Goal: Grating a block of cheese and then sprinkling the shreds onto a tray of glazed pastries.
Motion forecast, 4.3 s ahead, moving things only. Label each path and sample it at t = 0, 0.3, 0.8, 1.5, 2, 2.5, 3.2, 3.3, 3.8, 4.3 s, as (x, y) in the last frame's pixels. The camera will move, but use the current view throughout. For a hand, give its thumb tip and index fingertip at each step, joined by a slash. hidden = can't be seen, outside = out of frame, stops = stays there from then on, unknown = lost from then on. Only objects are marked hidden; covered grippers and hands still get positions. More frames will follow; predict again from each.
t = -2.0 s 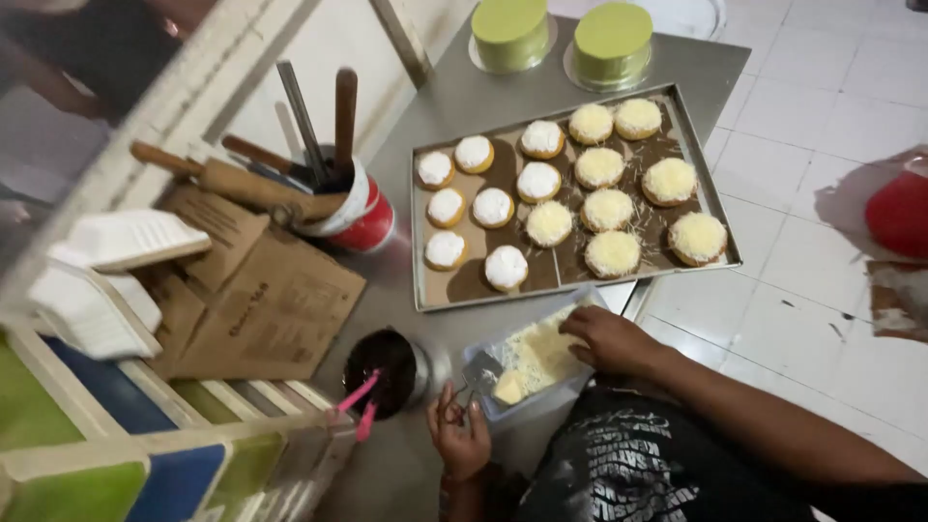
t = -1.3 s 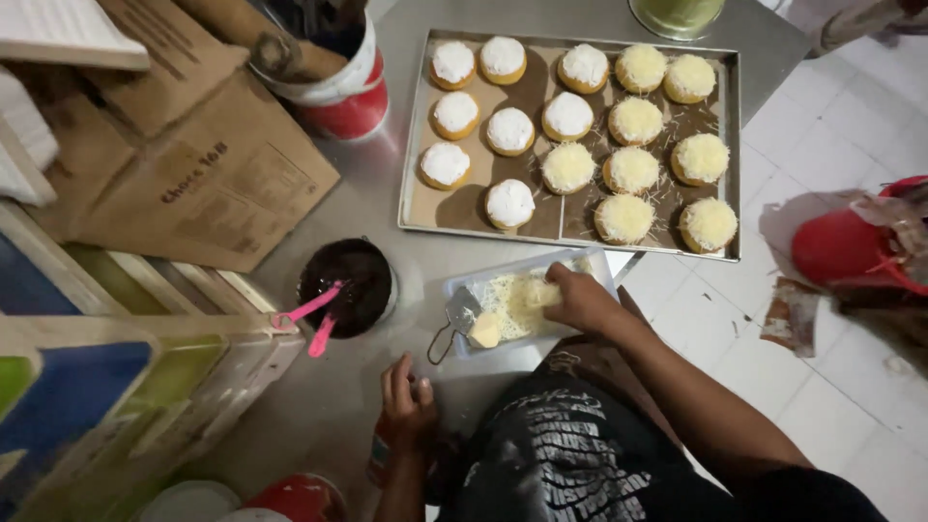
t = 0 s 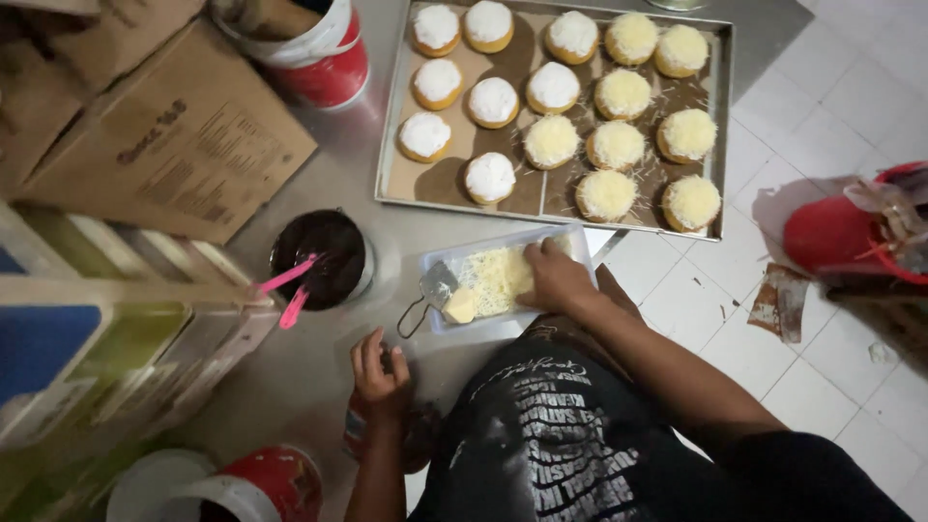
pinch of shredded cheese: hidden hidden hidden hidden (524, 270) (548, 240) (544, 80) (545, 81) (553, 78) (544, 78)
right hand: (513, 300)/(527, 257) (534, 283)/(517, 255) (527, 284)/(522, 263) (533, 288)/(529, 249) (528, 278)/(520, 273) (554, 231)/(547, 224) (547, 76)/(544, 71) (545, 82)/(543, 73) (569, 85)/(565, 75) (574, 88)/(561, 77)

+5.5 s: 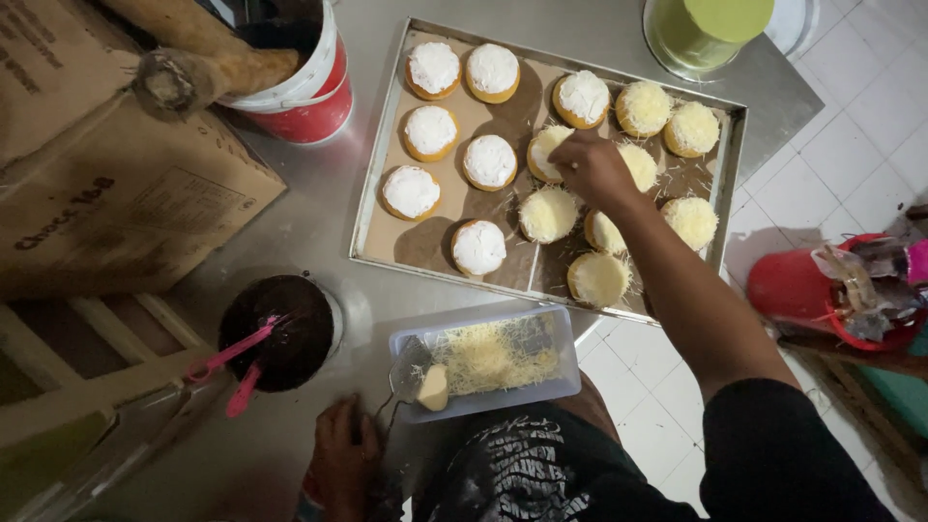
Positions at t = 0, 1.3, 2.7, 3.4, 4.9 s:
pinch of shredded cheese: hidden hidden hidden (503, 355) (587, 146)
right hand: (556, 165)/(547, 160) (561, 157)/(554, 142) (561, 161)/(554, 147) (510, 373)/(507, 368) (603, 138)/(585, 138)

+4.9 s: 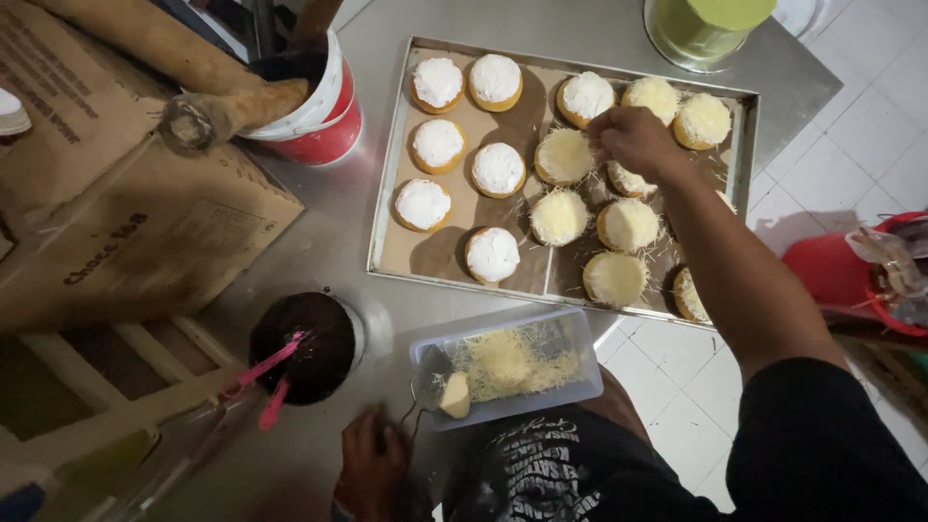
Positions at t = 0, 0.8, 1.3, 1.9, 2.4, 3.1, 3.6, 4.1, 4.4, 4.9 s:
pinch of shredded cheese: (592, 145) (581, 150) (565, 151) (565, 151) (565, 151) (565, 151) hidden hidden hidden hidden
pinch of shredded cheese: hidden hidden hidden hidden (529, 365) (550, 325) (573, 145) (571, 151) (578, 153) (562, 154)
right hand: (608, 136)/(590, 137) (588, 156)/(582, 148) (579, 164)/(576, 162) (538, 380)/(528, 358) (534, 372)/(530, 369) (560, 332)/(572, 332) (576, 140)/(567, 125) (577, 155)/(569, 141) (595, 161)/(589, 155) (578, 152)/(574, 142)

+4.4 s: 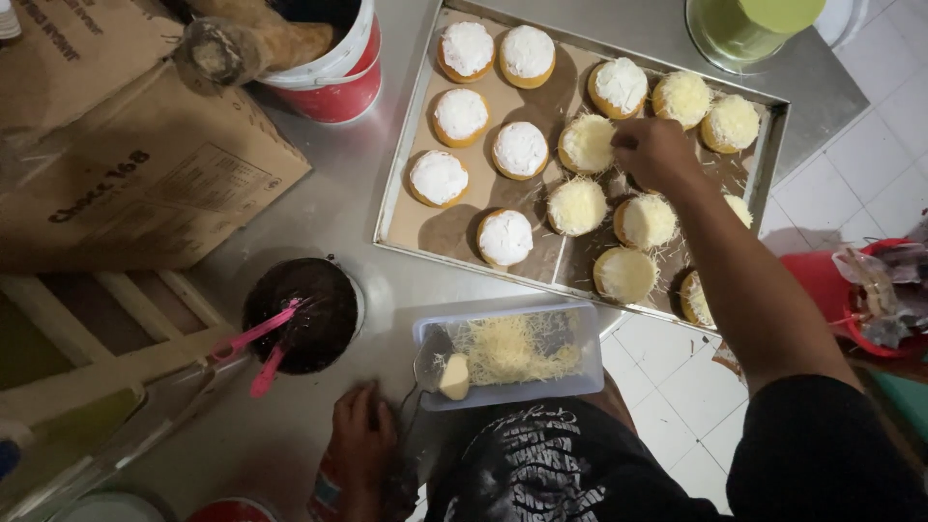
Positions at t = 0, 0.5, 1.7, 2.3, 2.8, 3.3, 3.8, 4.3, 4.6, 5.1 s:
right hand: (619, 153)/(613, 146) (604, 142)/(602, 131) (570, 166)/(581, 108) (572, 173)/(569, 130) (588, 152)/(611, 98) (562, 144)/(574, 101) (560, 155)/(576, 98) (620, 171)/(628, 128) (586, 187)/(604, 129) (574, 193)/(582, 138)

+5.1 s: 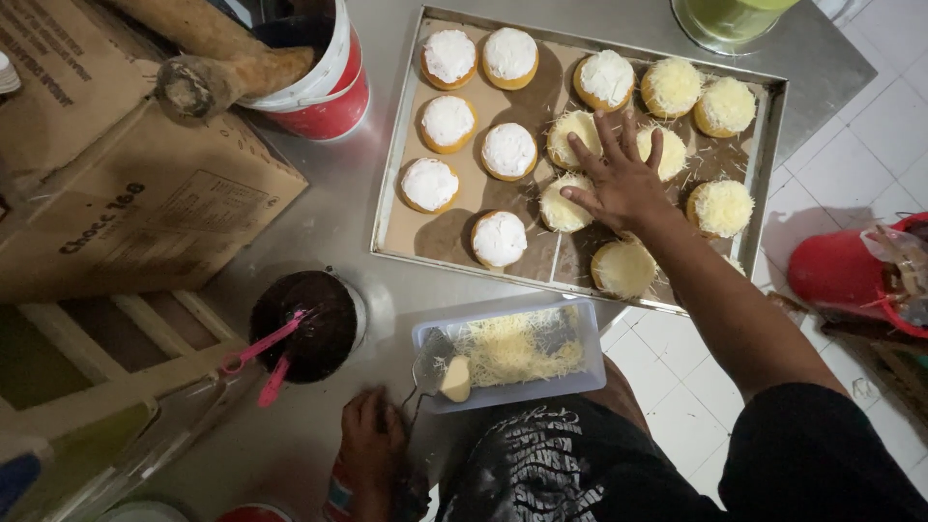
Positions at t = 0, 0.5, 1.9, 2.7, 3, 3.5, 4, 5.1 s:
pinch of shredded cheese: hidden hidden hidden hidden hidden hidden (539, 335) (586, 203)
right hand: (563, 189)/(569, 133) (580, 185)/(575, 124) (557, 189)/(549, 138) (559, 368)/(548, 346) (535, 369)/(539, 338) (550, 352)/(536, 343) (546, 326)/(532, 319) (593, 207)/(589, 202)

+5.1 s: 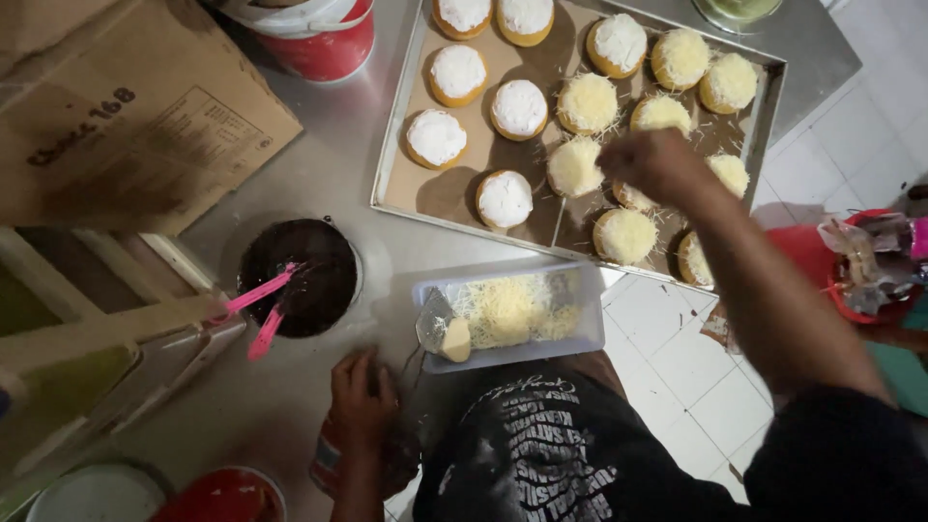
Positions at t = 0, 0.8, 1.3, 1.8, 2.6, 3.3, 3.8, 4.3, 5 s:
pinch of shredded cheese: (597, 164) (583, 101) stops
left hand: (379, 370)/(371, 351) (377, 372)/(370, 352) (379, 371)/(369, 352) (381, 372)/(372, 351) (380, 372)/(370, 352) (378, 373)/(368, 352) (377, 373)/(369, 353) (375, 372)/(369, 354) (398, 386)/(384, 366)
right hand: (604, 169)/(599, 165) (589, 106)/(576, 84) (588, 115)/(584, 111) (622, 122)/(608, 98) (641, 151)/(598, 91) (583, 142)/(592, 98) (584, 135)/(601, 87) (593, 136)/(613, 86) (504, 350)/(518, 274)

